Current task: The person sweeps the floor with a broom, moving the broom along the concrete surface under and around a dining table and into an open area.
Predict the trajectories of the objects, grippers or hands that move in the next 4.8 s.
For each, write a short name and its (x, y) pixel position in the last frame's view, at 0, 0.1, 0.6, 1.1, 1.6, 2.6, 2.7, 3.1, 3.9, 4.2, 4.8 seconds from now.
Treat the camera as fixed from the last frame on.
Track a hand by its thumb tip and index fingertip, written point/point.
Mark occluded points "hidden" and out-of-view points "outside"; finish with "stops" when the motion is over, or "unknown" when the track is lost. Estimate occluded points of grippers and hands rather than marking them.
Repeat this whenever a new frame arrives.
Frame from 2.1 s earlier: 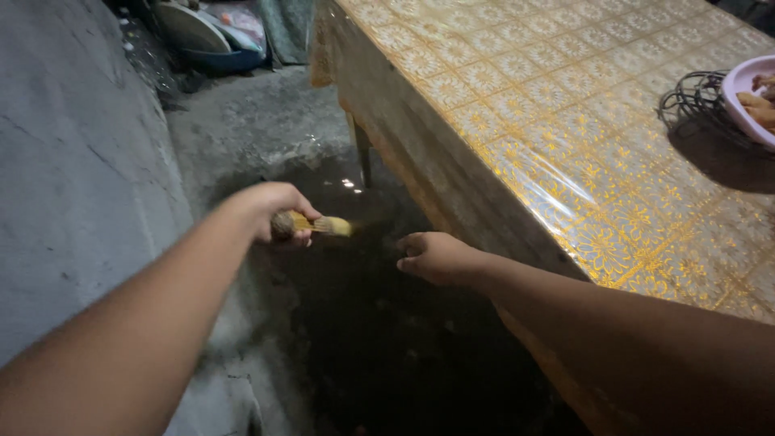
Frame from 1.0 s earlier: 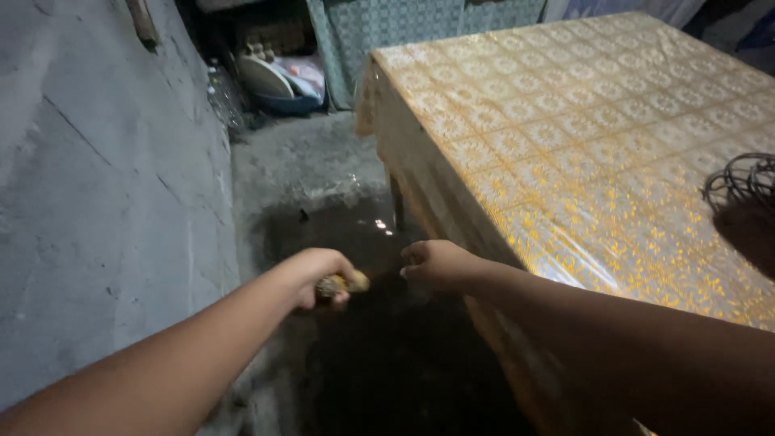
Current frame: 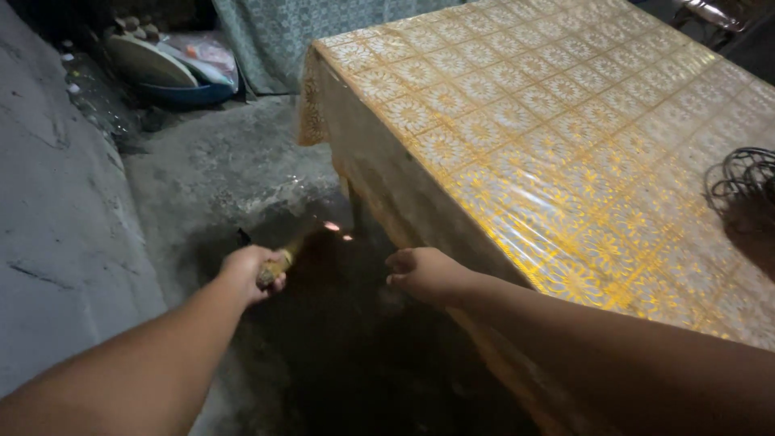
straw broom with yellow handle: (286, 258) (281, 230) (283, 279) (230, 244) (198, 224) (251, 210) (235, 194) (247, 253) (184, 202) (207, 225) (234, 161)
left hand: (280, 253)/(282, 259) (275, 239)/(273, 242) (229, 232)/(229, 255) (217, 237)/(220, 247) (156, 130)/(182, 151) (209, 225)/(223, 227) (213, 222)/(223, 221) (245, 235)/(238, 236) (199, 229)/(192, 231) (228, 230)/(217, 232) (200, 179)/(209, 187)
right hand: (390, 281)/(391, 264) (386, 276)/(387, 260) (332, 249)/(332, 235) (311, 247)/(314, 237) (268, 218)/(265, 214) (298, 216)/(296, 211) (300, 213)/(297, 207) (316, 209)/(316, 206) (321, 198)/(320, 189) (313, 192)/(308, 181) (300, 179)/(297, 168)

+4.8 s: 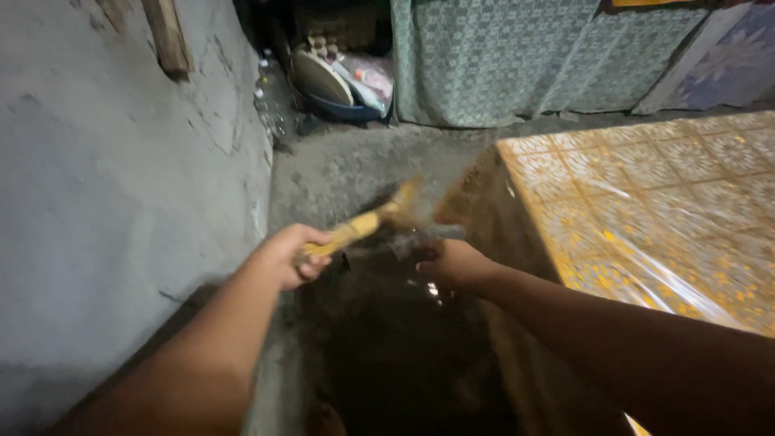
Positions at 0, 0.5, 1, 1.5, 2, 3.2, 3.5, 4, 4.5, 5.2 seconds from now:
straw broom with yellow handle: (363, 225) (302, 215) (367, 178) (277, 167) (422, 165) (449, 131) (354, 95) (345, 118) (397, 84) (425, 132)
left hand: (327, 238)/(332, 244) (320, 229)/(313, 231) (339, 181)/(343, 187) (292, 176)/(286, 181) (399, 159)/(401, 165) (427, 143)/(425, 146) (362, 100)/(359, 99) (355, 135)/(350, 136) (389, 85)/(390, 89) (430, 124)/(428, 124)
right hand: (421, 270)/(421, 250) (399, 230)/(400, 208) (395, 212)/(397, 195) (381, 155)/(381, 144) (438, 150)/(440, 140) (462, 147)/(467, 137) (437, 120)/(441, 113) (426, 110)/(433, 100) (419, 101)/(428, 93) (485, 94)/(494, 87)

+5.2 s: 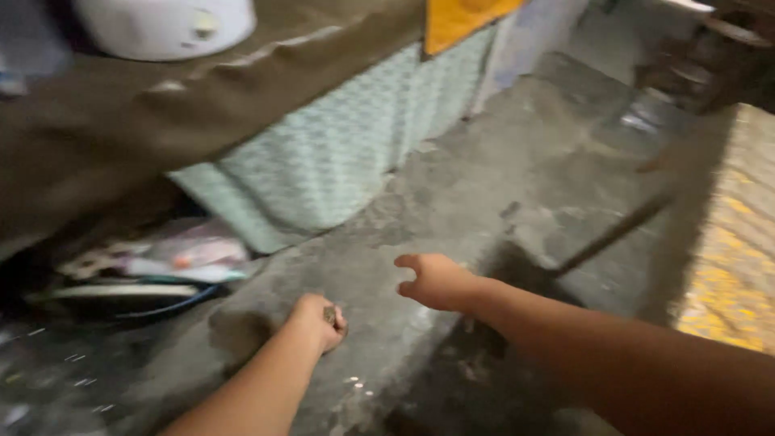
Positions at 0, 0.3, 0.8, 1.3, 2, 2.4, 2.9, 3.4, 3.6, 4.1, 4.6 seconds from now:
straw broom with yellow handle: (329, 316) (395, 263) (342, 246) (433, 223) (385, 199) (423, 172) (386, 287) (384, 344) (433, 297) (431, 300) (365, 271)
left hand: (329, 302)/(327, 303) (396, 249)/(393, 252) (387, 255)/(384, 255) (419, 230)/(418, 233) (394, 197)/(395, 194) (432, 197)/(426, 206) (426, 291)/(410, 301) (420, 328)/(409, 325) (444, 283)/(437, 280) (427, 283)/(419, 289) (382, 238)/(377, 242)
right hand: (402, 291)/(400, 261) (451, 275)/(450, 251) (459, 258)/(460, 237) (501, 262)/(505, 243) (447, 234)/(465, 224) (421, 266)/(448, 259) (430, 320)/(452, 327) (394, 396)/(428, 401) (397, 399)/(430, 401) (394, 386)/(431, 386) (401, 348)/(437, 352)

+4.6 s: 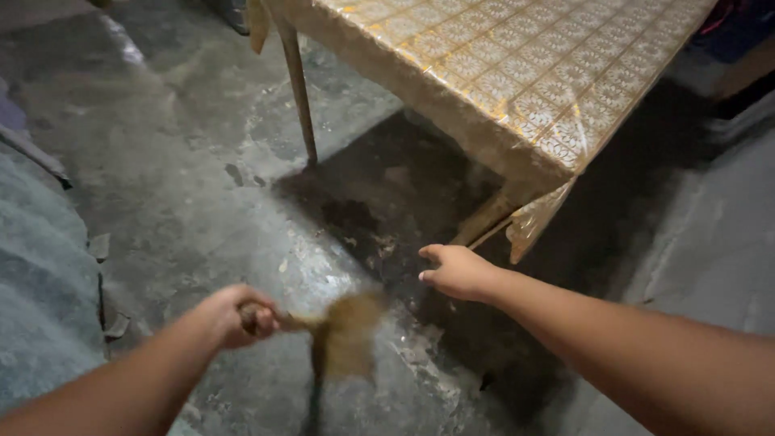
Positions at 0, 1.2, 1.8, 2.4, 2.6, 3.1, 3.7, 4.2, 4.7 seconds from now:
straw broom with yellow handle: (309, 325) (217, 254) (251, 321) (183, 226) (234, 230) (263, 252) (400, 180) (391, 207) (315, 160)
left hand: (273, 301)/(275, 309) (208, 265)/(203, 269) (190, 291)/(192, 308) (196, 261)/(175, 257) (208, 244)/(208, 250) (255, 236)/(253, 239) (403, 150)/(401, 153) (390, 190)/(392, 199) (313, 151)/(316, 156)
right hand: (422, 276)/(421, 250) (339, 282)/(344, 259) (296, 281)/(298, 250) (284, 282)/(282, 248) (274, 265)/(270, 232) (358, 219)/(358, 194) (420, 217)/(429, 193) (407, 221)/(426, 205) (373, 202)/(393, 189)

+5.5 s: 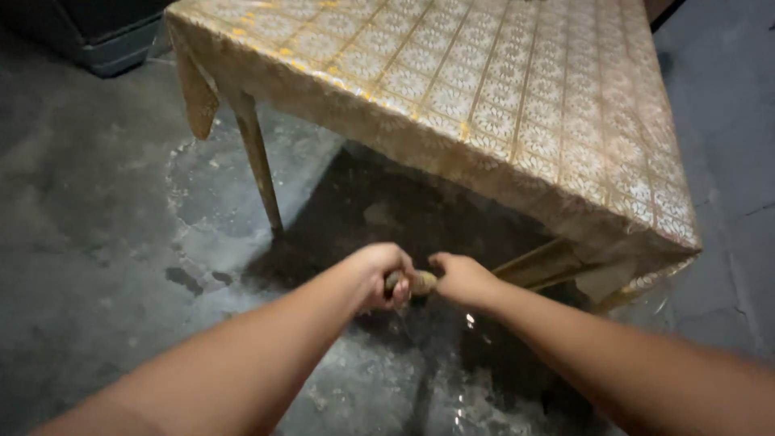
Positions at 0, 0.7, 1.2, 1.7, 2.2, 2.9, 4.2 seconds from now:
straw broom with yellow handle: (421, 283) (355, 228) (427, 266) (300, 197) (295, 263) (289, 252) (231, 334)
left hand: (414, 274)/(417, 281) (369, 249)/(365, 248) (416, 250)/(418, 252) (316, 212)/(317, 217) (274, 256)/(282, 261) (279, 246)/(280, 250) (190, 320)/(198, 328)
right hand: (432, 287)/(430, 256) (447, 277)/(448, 249) (455, 270)/(457, 244) (430, 260)/(429, 233) (376, 248)/(372, 218) (321, 245)/(314, 215) (239, 271)/(238, 240)

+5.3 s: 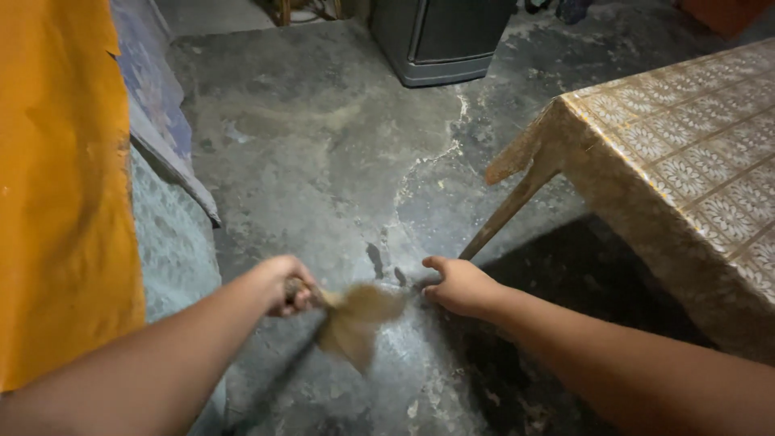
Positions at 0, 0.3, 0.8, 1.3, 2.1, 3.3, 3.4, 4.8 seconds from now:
straw broom with yellow handle: (329, 303) (322, 227) (349, 322) (323, 249) (317, 342) (374, 238) (367, 230) (306, 202)
left hand: (312, 282)/(315, 289) (312, 256)/(310, 253) (318, 290)/(316, 307) (310, 275)/(315, 276) (307, 325)/(303, 329) (363, 236)/(360, 241) (351, 239)/(351, 242) (310, 188)/(308, 196)
right hand: (429, 292)/(428, 262) (415, 291)/(411, 259) (417, 265)/(402, 236) (423, 256)/(400, 234) (421, 259)/(397, 239) (435, 229)/(416, 210) (437, 228)/(418, 210) (418, 203)/(410, 177)

